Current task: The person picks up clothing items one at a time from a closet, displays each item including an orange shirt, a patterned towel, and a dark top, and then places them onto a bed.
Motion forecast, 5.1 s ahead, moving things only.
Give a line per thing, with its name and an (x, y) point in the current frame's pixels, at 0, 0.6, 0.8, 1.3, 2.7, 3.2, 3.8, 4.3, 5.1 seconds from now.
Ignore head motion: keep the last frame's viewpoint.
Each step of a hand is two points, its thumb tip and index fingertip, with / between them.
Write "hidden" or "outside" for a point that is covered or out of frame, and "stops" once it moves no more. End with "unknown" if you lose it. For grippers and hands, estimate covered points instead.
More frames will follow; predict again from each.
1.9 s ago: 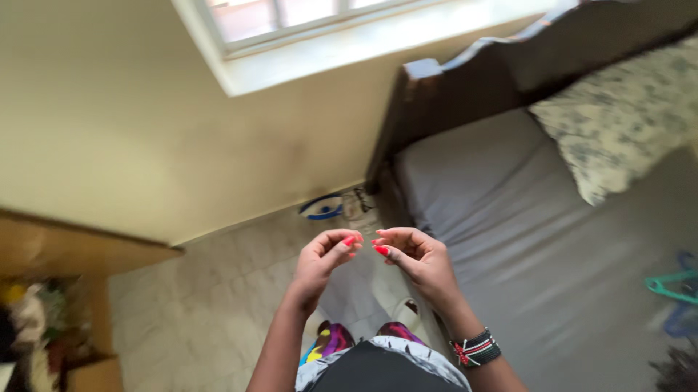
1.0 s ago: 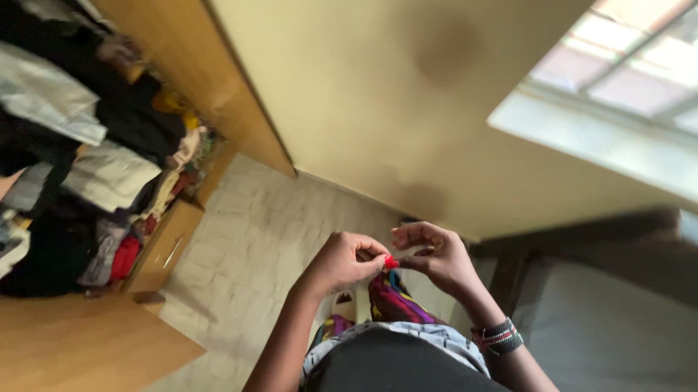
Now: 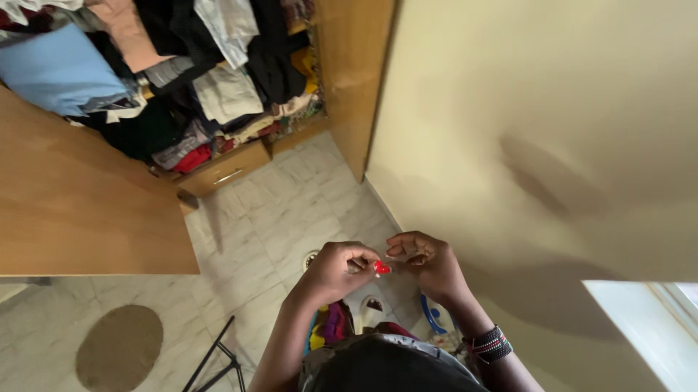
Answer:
black garment: (275, 60) (275, 60) (275, 60) (275, 60) outside outside outside (207, 6) (227, 124)
left hand: (378, 272)/(379, 264) (234, 152)/(246, 147) (208, 138)/(219, 134) (181, 100)/(191, 96) (173, 112)/(180, 106) (197, 63)/(209, 59) outside outside (187, 139)/(188, 127)
right hand: (394, 267)/(392, 243) (328, 141)/(319, 147) (312, 107)/(303, 113) (281, 28)/(275, 37) outside outside outside outside (259, 63)/(256, 80)

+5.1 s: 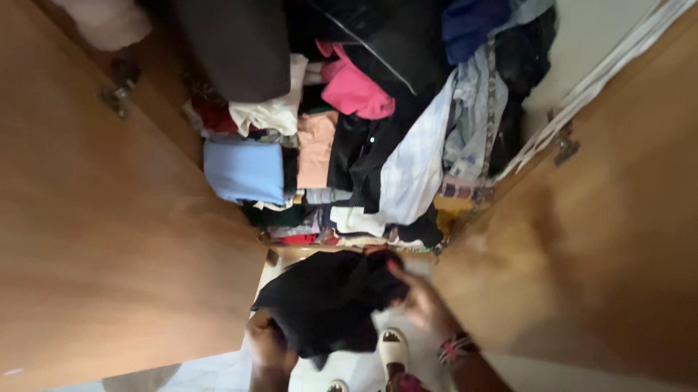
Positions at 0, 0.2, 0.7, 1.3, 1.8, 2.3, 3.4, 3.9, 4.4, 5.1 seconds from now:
black garment: (325, 299) (331, 317) outside outside outside outside outside outside outside outside
left hand: (279, 310)/(288, 298) (275, 330)/(286, 318) outside/(315, 324) outside/(303, 370) outside outside outside outside outside outside
right hand: (391, 269)/(378, 273) (405, 268)/(402, 253) (330, 376)/(338, 328) outside outside outside outside outside outside outside

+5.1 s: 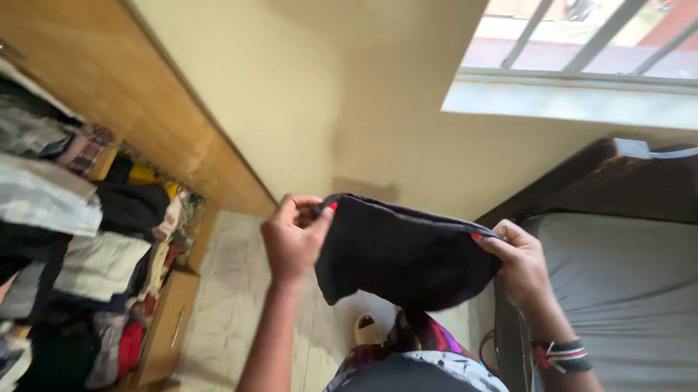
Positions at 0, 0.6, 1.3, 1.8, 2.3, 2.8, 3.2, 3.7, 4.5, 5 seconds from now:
black garment: (401, 256) (499, 237) (685, 317) outside outside outside outside hidden hidden hidden
left hand: (331, 207)/(322, 202) (491, 256)/(487, 236) (620, 373)/(611, 260) (554, 357)/(575, 338) (622, 314)/(637, 317) outside outside outside outside outside
right hand: (480, 239)/(490, 245) (505, 266)/(525, 270) (651, 337)/(691, 328) outside outside outside outside outside outside outside

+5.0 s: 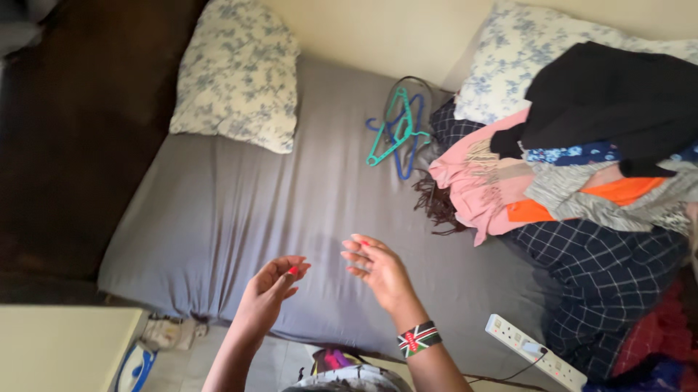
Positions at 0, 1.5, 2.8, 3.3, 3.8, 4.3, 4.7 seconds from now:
left hand: (292, 270)/(300, 261) outside outside outside outside outside unknown
right hand: (369, 246)/(358, 237) outside outside outside outside unknown

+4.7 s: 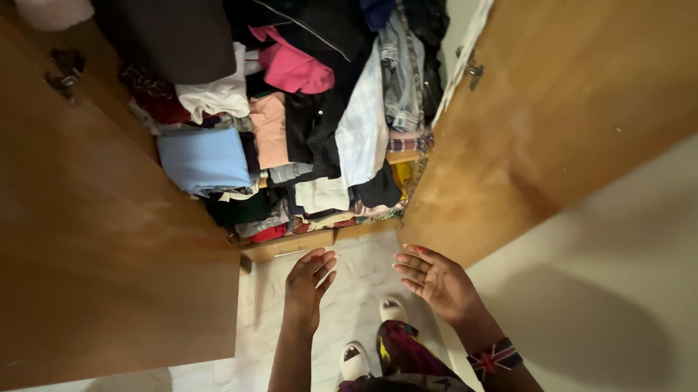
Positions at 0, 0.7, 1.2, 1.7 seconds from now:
left hand: (315, 261)/(322, 252) (314, 202)/(321, 195) (305, 197)/(314, 193) (313, 195)/(319, 191)
right hand: (425, 252)/(409, 251) (400, 149)/(389, 152) (371, 119)/(375, 112) (397, 76)/(386, 80)

